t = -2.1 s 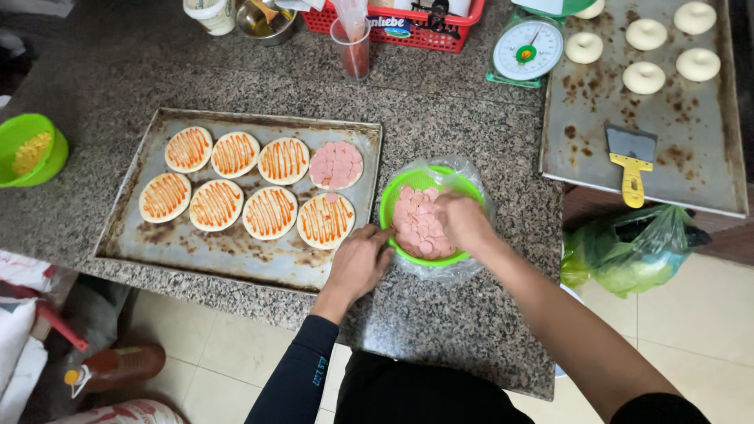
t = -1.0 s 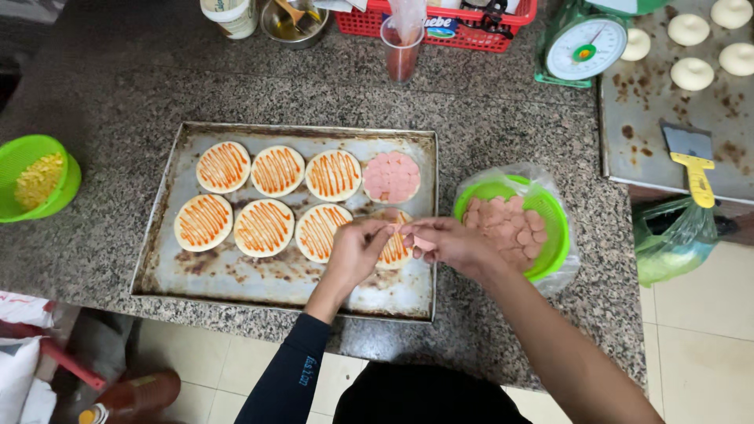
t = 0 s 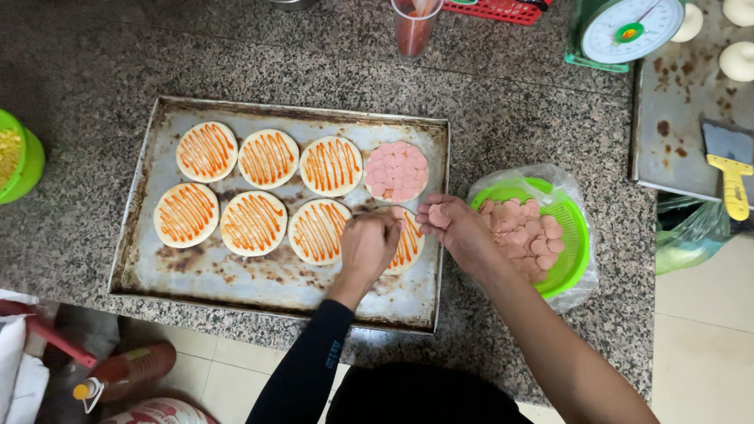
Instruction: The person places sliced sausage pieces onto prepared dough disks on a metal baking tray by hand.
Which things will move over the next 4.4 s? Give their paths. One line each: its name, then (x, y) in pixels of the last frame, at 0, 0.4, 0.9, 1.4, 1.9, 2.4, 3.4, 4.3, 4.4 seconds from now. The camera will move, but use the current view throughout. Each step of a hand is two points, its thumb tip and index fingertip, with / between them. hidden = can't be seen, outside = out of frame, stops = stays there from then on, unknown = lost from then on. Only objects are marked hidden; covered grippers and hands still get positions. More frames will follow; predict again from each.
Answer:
handful of pink sausage slices: (437, 216) (431, 216) (426, 222) (428, 220) (429, 222) (426, 223) (427, 224) (411, 243) (408, 243)
round pink sausage slice: hidden hidden hidden (374, 222) (389, 234) stops
left hand: (401, 223)/(392, 228) (394, 220)/(386, 220) (399, 219)/(396, 212) (375, 223)/(370, 223) (393, 234)/(385, 237) (394, 233)/(383, 234) (389, 248)/(390, 248) (399, 241)/(394, 231) (393, 240)/(387, 239)
right hand: (441, 209)/(430, 201) (431, 207)/(424, 204) (432, 208)/(421, 208) (423, 220)/(419, 209) (428, 214)/(423, 216) (424, 222)/(420, 218) (430, 224)/(423, 211) (410, 237)/(405, 230) (406, 241)/(402, 231)

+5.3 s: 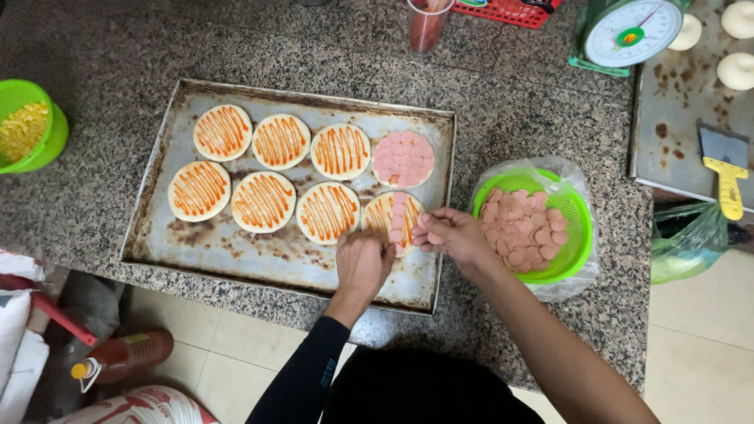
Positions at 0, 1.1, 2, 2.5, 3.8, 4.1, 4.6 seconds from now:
handful of pink sausage slices: (430, 233) (425, 224) (435, 221) (434, 213) (419, 217) (424, 217) (418, 219)
left hand: (394, 247)/(383, 250) (377, 196)/(375, 198) (389, 192)/(382, 196) (389, 193)/(388, 193) (383, 197)/(382, 197) (376, 201)/(375, 200) (380, 198)/(371, 202)
right hand: (425, 217)/(420, 221) (424, 203)/(415, 204) (437, 199)/(426, 207) (436, 206)/(430, 199) (423, 203)/(413, 204) (427, 201)/(417, 205) (415, 212)/(408, 213)

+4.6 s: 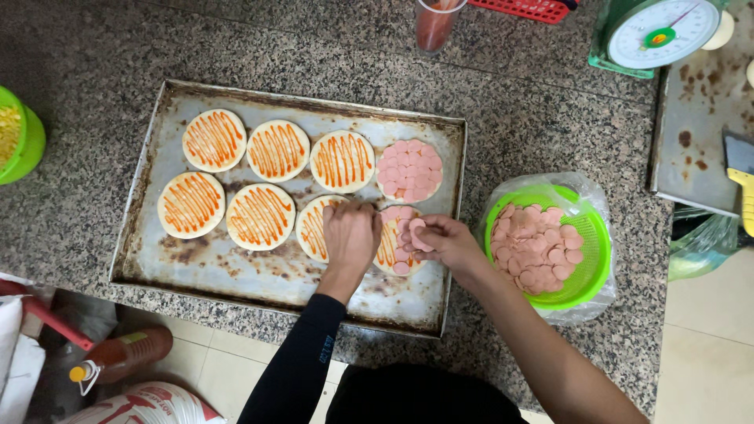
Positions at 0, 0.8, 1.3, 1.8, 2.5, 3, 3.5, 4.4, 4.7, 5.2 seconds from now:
handful of pink sausage slices: (419, 234) (411, 239) (416, 241) (406, 242) (406, 238) (408, 242) (408, 239) (410, 240) (403, 245) (412, 234)
left hand: (379, 214)/(370, 218) (354, 221)/(348, 225) (370, 228)/(361, 229) (378, 229)/(374, 227) (368, 236)/(360, 240) (370, 230)/(360, 234) (364, 236)/(360, 241) (374, 252)/(365, 250) (370, 240)/(364, 238) (363, 241)/(354, 251)
right hand: (417, 228)/(409, 227) (409, 235)/(402, 228) (412, 230)/(407, 229) (406, 234)/(398, 229) (409, 235)/(400, 223) (410, 227)/(400, 229) (412, 224)/(401, 224) (410, 232)/(401, 225) (401, 236)/(394, 230) (416, 232)/(406, 221)

